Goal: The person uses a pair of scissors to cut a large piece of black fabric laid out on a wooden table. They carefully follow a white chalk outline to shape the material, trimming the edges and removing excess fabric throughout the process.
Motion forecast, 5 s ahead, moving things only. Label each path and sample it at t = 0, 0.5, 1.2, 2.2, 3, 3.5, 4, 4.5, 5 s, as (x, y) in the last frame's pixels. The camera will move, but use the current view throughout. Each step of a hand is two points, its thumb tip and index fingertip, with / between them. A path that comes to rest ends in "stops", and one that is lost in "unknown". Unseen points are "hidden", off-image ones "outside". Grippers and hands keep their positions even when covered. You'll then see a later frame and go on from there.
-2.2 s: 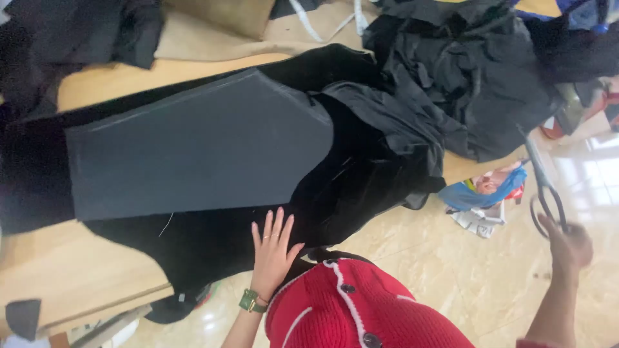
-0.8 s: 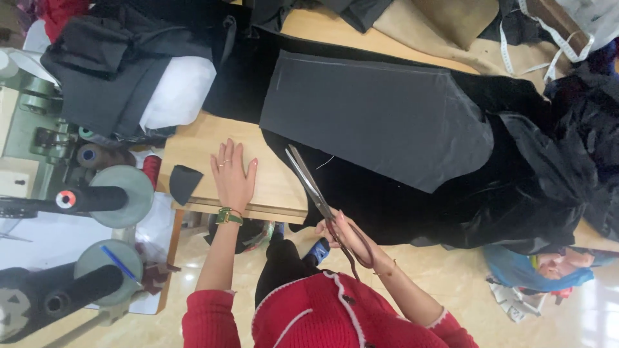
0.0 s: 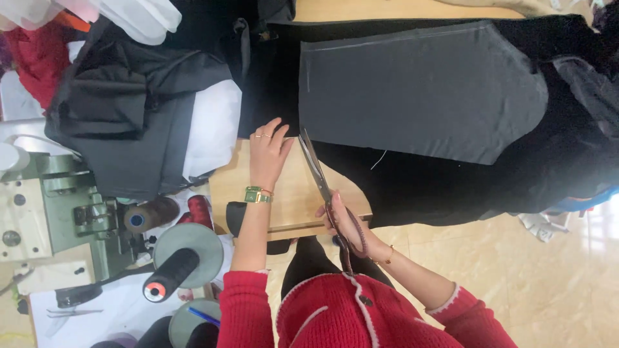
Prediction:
large tailor's scissors: (327, 197) (311, 189) (306, 178) (300, 147) (300, 132) (304, 132) (302, 127) (299, 108) (298, 84)
left hand: (292, 137)/(287, 127) (288, 135)/(290, 132) (287, 134)/(289, 132) (281, 134)/(284, 132) (282, 133)/(285, 129) (303, 28)/(300, 17) (278, 37)/(269, 8) stops
right hand: (340, 196)/(327, 198) (319, 187)/(297, 201) (309, 177)/(297, 183) (302, 146)/(294, 150) (302, 129)/(294, 135) (307, 130)/(296, 137) (304, 125)/(295, 131) (299, 106)/(287, 119) (300, 80)/(287, 98)

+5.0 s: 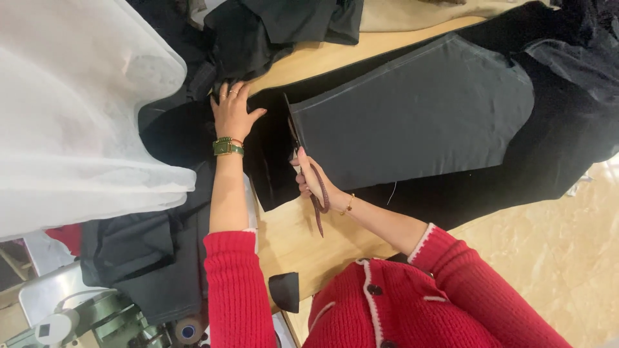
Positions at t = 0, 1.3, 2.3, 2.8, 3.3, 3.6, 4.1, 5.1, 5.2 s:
large tailor's scissors: (299, 151) (435, 188) (588, 85) (597, 44) (606, 32) outside (601, 153) outside outside
large black velvet fabric: (517, 181) (517, 181) (535, 158) (568, 137) (581, 129) (585, 138) (566, 147) stops
gray chalk-marked sleeve piece: (416, 116) (416, 116) (427, 116) (447, 118) (454, 123) (457, 124) (463, 125) stops
crumpled dark satin fabric: (580, 58) (580, 58) outside outside outside outside (598, 55) stops
left hand: (264, 111)/(249, 87) (259, 103)/(250, 83) (361, 120)/(342, 99) (401, 146)/(376, 127) (411, 154)/(386, 138) (390, 151)/(370, 132) (415, 82)/(415, 62) (438, 13)/(444, 13) (432, 12)/(431, 21)
right hand: (300, 149)/(291, 164) (432, 202)/(429, 200) (576, 83)/(582, 96) (585, 41)/(595, 48) (589, 33)/(605, 38) (612, 71)/outside (592, 145)/(583, 159) outside outside

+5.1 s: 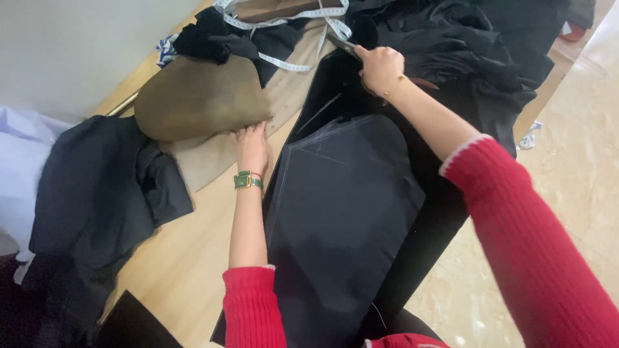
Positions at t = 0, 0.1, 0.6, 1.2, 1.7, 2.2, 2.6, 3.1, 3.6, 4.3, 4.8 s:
large tailor's scissors: (356, 52) (349, 45) (357, 46) (451, 119) (441, 86) (354, 64) (448, 10) (408, 67) (458, 161) outside outside
large black velvet fabric: (442, 208) (442, 208) (442, 208) (444, 198) (447, 178) (433, 189) stops
gray chalk-marked sleeve piece: (334, 227) (334, 227) (334, 227) (338, 219) (345, 202) (335, 206) stops
crumpled dark satin fabric: (455, 48) (455, 48) (455, 48) (455, 48) (455, 48) (455, 48) (472, 36) (477, 28) (477, 28) hidden hidden
olive-brown tailor's pressing cushion: (200, 97) (198, 95) (197, 85) (190, 90) stops
beige cloth: (227, 147) (224, 147) (209, 140) stops
left hand: (256, 133)/(266, 124) (255, 128)/(261, 133) (255, 115)/(255, 122) (321, 100)/(321, 82) (314, 97)/(306, 75) (348, 125)/(338, 100) (346, 118)/(337, 95) (348, 91)/(344, 69) (340, 207)/(329, 179) outside/(358, 347) outside/(356, 344)
right hand: (362, 71)/(358, 49) (352, 61)/(348, 36) (352, 61)/(363, 27) (436, 125)/(452, 118) (426, 98)/(449, 91) (361, 72)/(362, 63) (430, 13)/outside (410, 81)/(412, 69) (449, 174)/(457, 160) outside outside

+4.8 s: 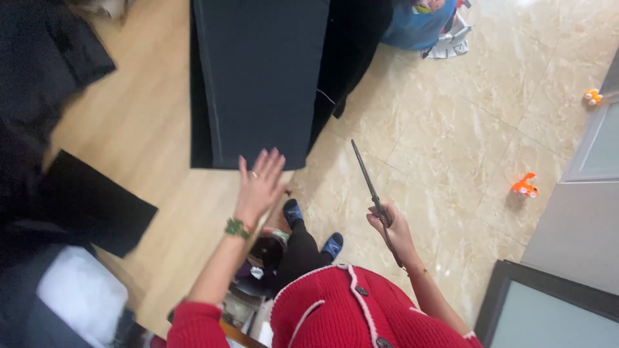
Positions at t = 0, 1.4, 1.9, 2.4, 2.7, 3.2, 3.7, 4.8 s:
large tailor's scissors: (378, 206) (321, 233) (319, 205) (332, 235) (337, 228) (353, 228) (349, 228) (326, 227)
gray chalk-marked sleeve piece: (259, 63) (259, 63) (259, 63) (259, 63) (259, 63) (257, 63) (252, 65) (252, 76)
left hand: (287, 182)/(285, 157) (277, 179)/(275, 154) (290, 225)/(299, 201) (280, 176)/(282, 173) (300, 183)/(295, 151) (306, 112)/(298, 106) (295, 111)/(300, 108) (281, 176)/(284, 171)
right hand: (366, 216)/(372, 208) (313, 233)/(306, 237) (304, 211)/(312, 202) (341, 239)/(325, 240) (346, 229)/(328, 226) (363, 232)/(342, 229) (358, 228)/(336, 234) (338, 226)/(315, 220)

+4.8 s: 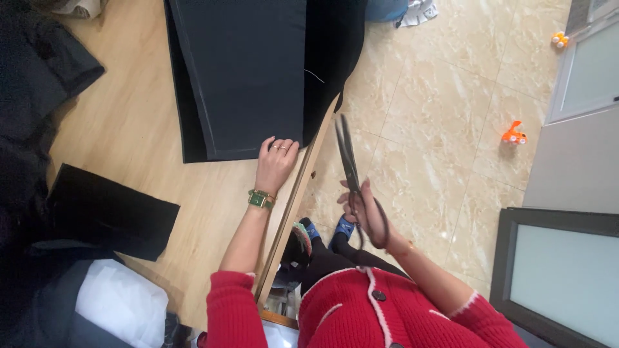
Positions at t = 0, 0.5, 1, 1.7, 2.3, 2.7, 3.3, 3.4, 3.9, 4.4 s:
large tailor's scissors: (354, 187) (313, 207) (304, 183) (302, 181) (300, 180) (298, 165) (298, 164) (299, 160) (301, 137) (302, 133)
right hand: (367, 181)/(340, 184) (322, 206)/(301, 211) (305, 189)/(294, 193) (302, 185)/(291, 190) (298, 185)/(287, 191) (297, 169)/(287, 175) (298, 166)/(287, 174) (299, 163)/(288, 171) (299, 138)/(290, 152) (301, 132)/(294, 149)

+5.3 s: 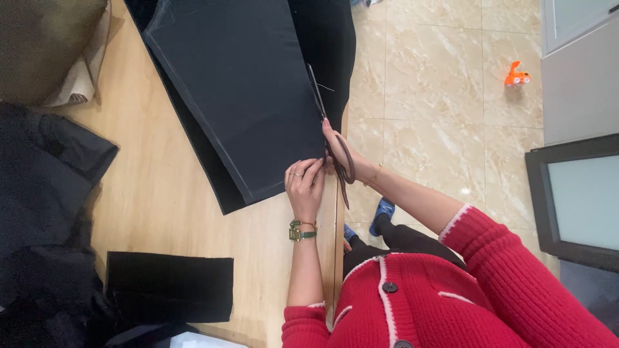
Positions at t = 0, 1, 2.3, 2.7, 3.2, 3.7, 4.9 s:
large tailor's scissors: (324, 120) (317, 90) (307, 62) (305, 48) (303, 40) (296, 22) (296, 9)
left hand: (320, 167)/(322, 161) (314, 166)/(314, 160) (307, 167)/(309, 162) (308, 173)/(308, 167) stops
right hand: (323, 124)/(319, 145) (316, 91)/(313, 117) (308, 61)/(312, 89) (303, 47)/(310, 76) (298, 40)/(309, 66) (295, 19)/(301, 52) (293, 6)/(304, 35)

